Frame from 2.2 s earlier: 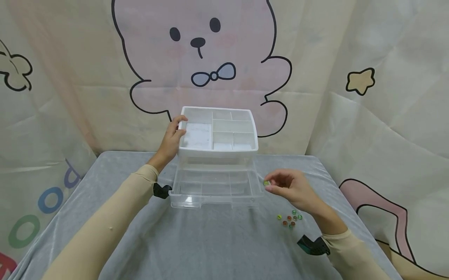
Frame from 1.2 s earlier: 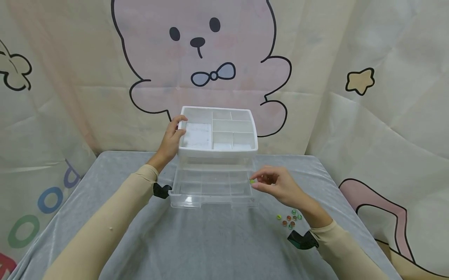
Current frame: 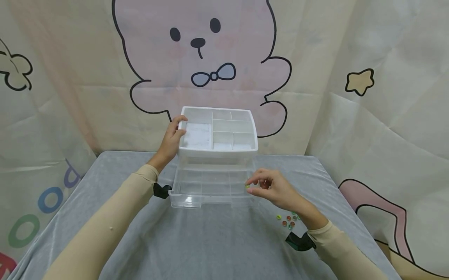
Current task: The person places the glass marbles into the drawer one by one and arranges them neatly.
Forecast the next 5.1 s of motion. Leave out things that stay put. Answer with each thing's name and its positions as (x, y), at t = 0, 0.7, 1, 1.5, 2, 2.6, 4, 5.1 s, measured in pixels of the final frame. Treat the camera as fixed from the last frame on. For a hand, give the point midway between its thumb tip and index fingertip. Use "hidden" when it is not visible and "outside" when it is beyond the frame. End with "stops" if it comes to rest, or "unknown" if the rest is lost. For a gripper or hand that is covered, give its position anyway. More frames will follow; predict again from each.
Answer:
right hand: (250, 190) (260, 180) (267, 179) (277, 178) (283, 178) (288, 186) (298, 208) (297, 213)

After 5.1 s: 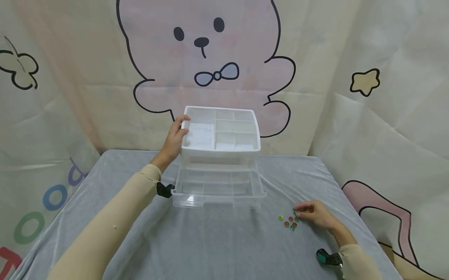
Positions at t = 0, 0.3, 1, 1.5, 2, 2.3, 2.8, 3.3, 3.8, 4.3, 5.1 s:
green glass marble: (295, 212) (295, 212) (297, 206) (290, 193) (285, 184) (283, 178) (277, 172) (265, 168) (255, 171) (251, 170) (252, 193)
right hand: (300, 214) (299, 214) (302, 206) (295, 195) (290, 187) (289, 181) (282, 175) (269, 170) (259, 174) (256, 173) (277, 173)

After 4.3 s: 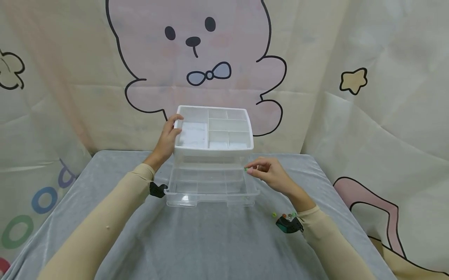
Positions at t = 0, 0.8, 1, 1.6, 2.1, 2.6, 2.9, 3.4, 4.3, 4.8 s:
green glass marble: (246, 169) (247, 192) stops
green glass marble: (295, 215) (295, 215) (295, 215) (295, 215) (295, 215) (295, 215) (295, 215) (295, 215) (297, 208) (292, 197)
right hand: (250, 171) (271, 170) (274, 175) (285, 190) (293, 203) (298, 211) (299, 218) (300, 217) (301, 210) (297, 200)

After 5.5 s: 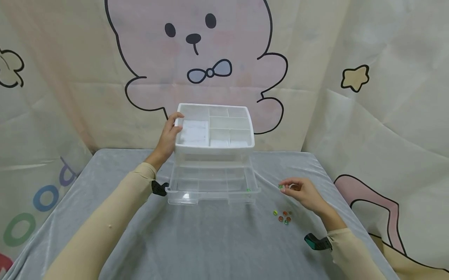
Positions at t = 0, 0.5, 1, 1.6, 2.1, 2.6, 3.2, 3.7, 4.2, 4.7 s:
green glass marble: (281, 187) (275, 181) (271, 174) (263, 168) (255, 166) (248, 165) (245, 164) (248, 186) stops
right hand: (285, 189) (279, 183) (275, 177) (268, 170) (261, 169) (253, 168) (250, 166) (249, 165) (251, 165) (258, 164)

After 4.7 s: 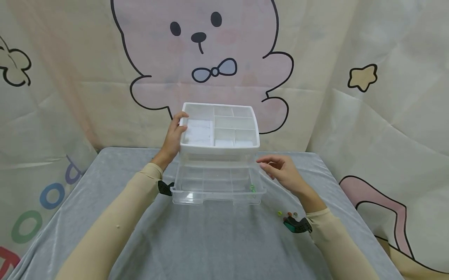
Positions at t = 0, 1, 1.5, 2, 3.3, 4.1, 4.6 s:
right hand: (262, 165) (272, 171) (277, 180) (280, 186) (297, 211) (298, 216) (298, 215)

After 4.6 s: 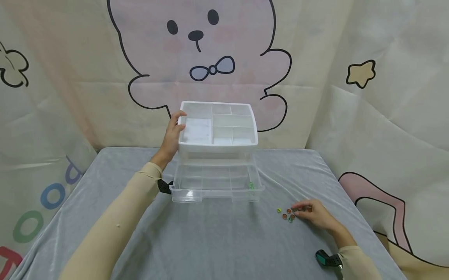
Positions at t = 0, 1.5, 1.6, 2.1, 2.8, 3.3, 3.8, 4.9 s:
brownish glass marble: (294, 211) (286, 193) (285, 192) (280, 188) (273, 177) (267, 170) (257, 168) (247, 166)
right hand: (298, 212) (290, 196) (288, 195) (284, 191) (277, 180) (271, 173) (262, 170) (251, 169)

